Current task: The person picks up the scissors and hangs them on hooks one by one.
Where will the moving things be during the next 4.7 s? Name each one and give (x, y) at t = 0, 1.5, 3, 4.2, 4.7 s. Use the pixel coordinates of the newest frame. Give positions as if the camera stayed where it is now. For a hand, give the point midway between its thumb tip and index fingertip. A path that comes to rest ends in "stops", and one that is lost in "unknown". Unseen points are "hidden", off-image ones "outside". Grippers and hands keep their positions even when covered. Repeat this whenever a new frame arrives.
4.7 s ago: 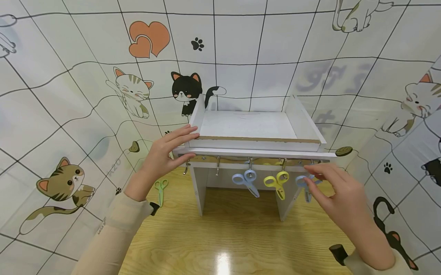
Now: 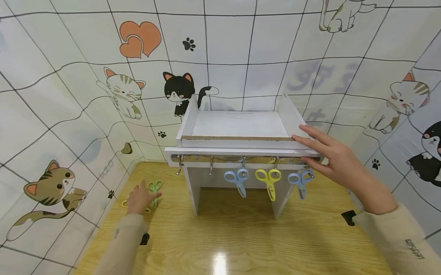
green scissors: (155, 191) (158, 190) (157, 173) (148, 146) (149, 138)
left hand: (155, 188) (159, 197) (156, 178) (146, 154) (145, 147)

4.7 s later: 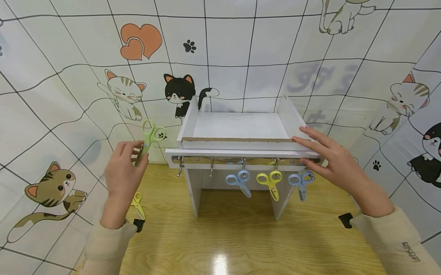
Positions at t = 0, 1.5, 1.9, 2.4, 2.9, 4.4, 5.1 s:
green scissors: (150, 139) (187, 174) (193, 179) (196, 181) (196, 180) (208, 180) (208, 180)
left hand: (146, 148) (185, 181) (191, 186) (193, 188) (195, 189) (143, 193) (139, 204)

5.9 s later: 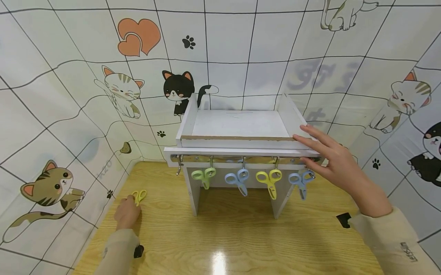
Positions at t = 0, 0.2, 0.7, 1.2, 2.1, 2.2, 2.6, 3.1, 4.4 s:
yellow scissors: (137, 199) (137, 199) (139, 199) (139, 183) (138, 158) (137, 157) (148, 162) (166, 177) (183, 179)
left hand: (137, 203) (137, 204) (138, 204) (139, 189) (138, 167) (137, 166) (147, 173) (164, 185) unknown

